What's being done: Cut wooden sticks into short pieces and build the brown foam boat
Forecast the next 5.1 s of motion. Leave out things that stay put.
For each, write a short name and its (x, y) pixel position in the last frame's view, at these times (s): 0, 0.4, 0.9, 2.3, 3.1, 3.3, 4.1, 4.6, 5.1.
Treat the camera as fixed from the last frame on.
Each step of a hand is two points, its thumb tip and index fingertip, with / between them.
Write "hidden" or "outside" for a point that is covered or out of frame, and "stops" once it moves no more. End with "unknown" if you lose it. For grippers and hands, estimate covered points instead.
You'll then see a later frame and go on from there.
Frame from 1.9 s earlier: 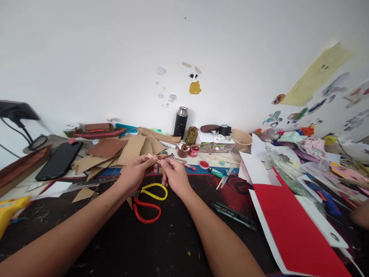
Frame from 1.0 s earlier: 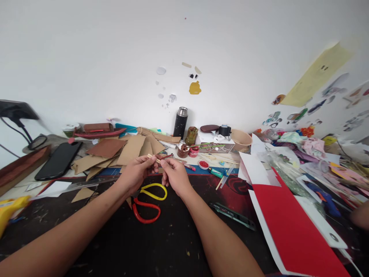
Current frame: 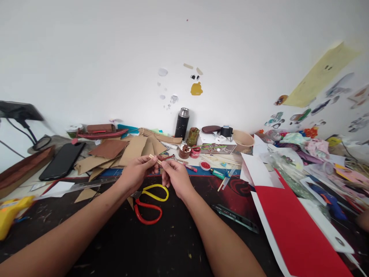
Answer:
long wooden stick: (155, 159) (155, 158) (154, 158) (157, 159) (156, 162) (154, 164) (152, 161) (149, 155) (145, 150)
left hand: (160, 157)/(159, 165) (161, 158)/(158, 165) (161, 158)/(157, 166) (156, 152)/(162, 158) (151, 152)/(158, 160) (150, 147)/(153, 157) (147, 161)/(141, 169) (146, 156)/(136, 164) (142, 152)/(135, 160)
right hand: (160, 160)/(161, 168) (159, 161)/(161, 168) (159, 161)/(160, 168) (162, 160)/(163, 167) (160, 163)/(162, 169) (158, 165)/(160, 170) (164, 159)/(162, 165) (164, 159)/(161, 165) (136, 208)/(143, 192)

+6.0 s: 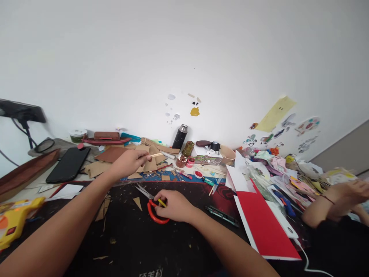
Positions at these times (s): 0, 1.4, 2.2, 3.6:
scissors with red and yellow handles: (153, 204) (170, 186) stops
long wooden stick: (153, 155) (155, 160) (157, 164) (157, 166)
left hand: (152, 157)/(145, 165) (151, 160)/(146, 166) (152, 164)/(148, 169) (152, 165)/(147, 172)
right hand: (156, 210)/(154, 202) (168, 175)/(158, 179) (163, 175)/(158, 181) (157, 178)/(159, 183)

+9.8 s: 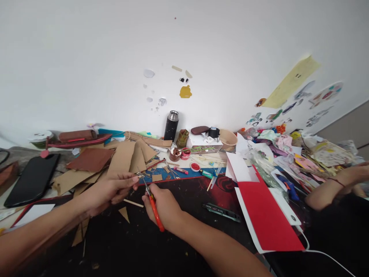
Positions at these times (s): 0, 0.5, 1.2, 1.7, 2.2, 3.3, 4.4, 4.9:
scissors with red and yellow handles: (152, 202) (156, 189) (156, 193) (155, 197) (155, 196) (152, 196) (153, 200) (154, 199)
long wooden stick: (139, 176) (146, 166) (143, 169) (144, 171) (141, 171) (141, 173) (138, 175) (138, 175)
left hand: (141, 176)/(134, 189) (148, 167)/(140, 178) (144, 169)/(136, 181) (147, 171)/(137, 181) (140, 173)/(137, 180) (129, 178)/(136, 178) (141, 174)/(137, 188) (138, 176)/(137, 181)
right hand: (144, 198)/(146, 199) (148, 187)/(150, 189) (144, 193)/(148, 193) (145, 193)/(148, 194) (143, 194)/(147, 194) (133, 208)/(142, 197) (139, 198)/(150, 201) (143, 197)/(149, 201)

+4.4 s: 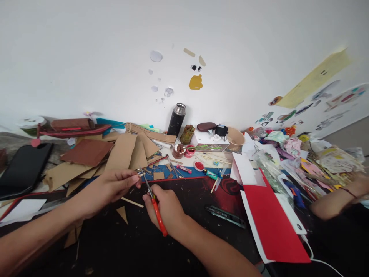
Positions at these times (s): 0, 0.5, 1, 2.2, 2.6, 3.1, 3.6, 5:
long wooden stick: (139, 175) (139, 175) (141, 176) (132, 180) (135, 179) (138, 177) (140, 171) (145, 174)
left hand: (143, 175)/(137, 189) (139, 176)/(138, 180) (131, 181)/(137, 181) (129, 163)/(135, 170) (116, 171)/(123, 148) (134, 173)/(137, 171) (126, 178)/(131, 181) (133, 180)/(136, 186)
right hand: (139, 199)/(151, 203) (143, 198)/(150, 202) (135, 215)/(145, 203) (141, 200)/(147, 206) (147, 196)/(149, 203) (144, 199)/(146, 205) (134, 205)/(142, 195) (143, 192)/(143, 201)

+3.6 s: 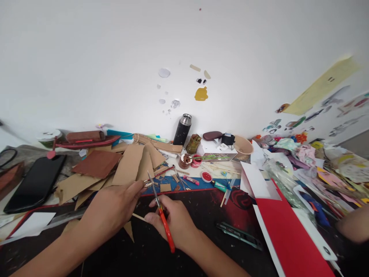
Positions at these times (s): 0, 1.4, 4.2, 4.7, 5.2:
left hand: (134, 190)/(138, 194) (141, 192)/(143, 198) (138, 191)/(143, 193) (154, 185)/(145, 199) (142, 192)/(142, 196)
right hand: (141, 220)/(149, 209) (150, 205)/(150, 215) (153, 206)/(153, 214) (153, 208)/(153, 214) unknown

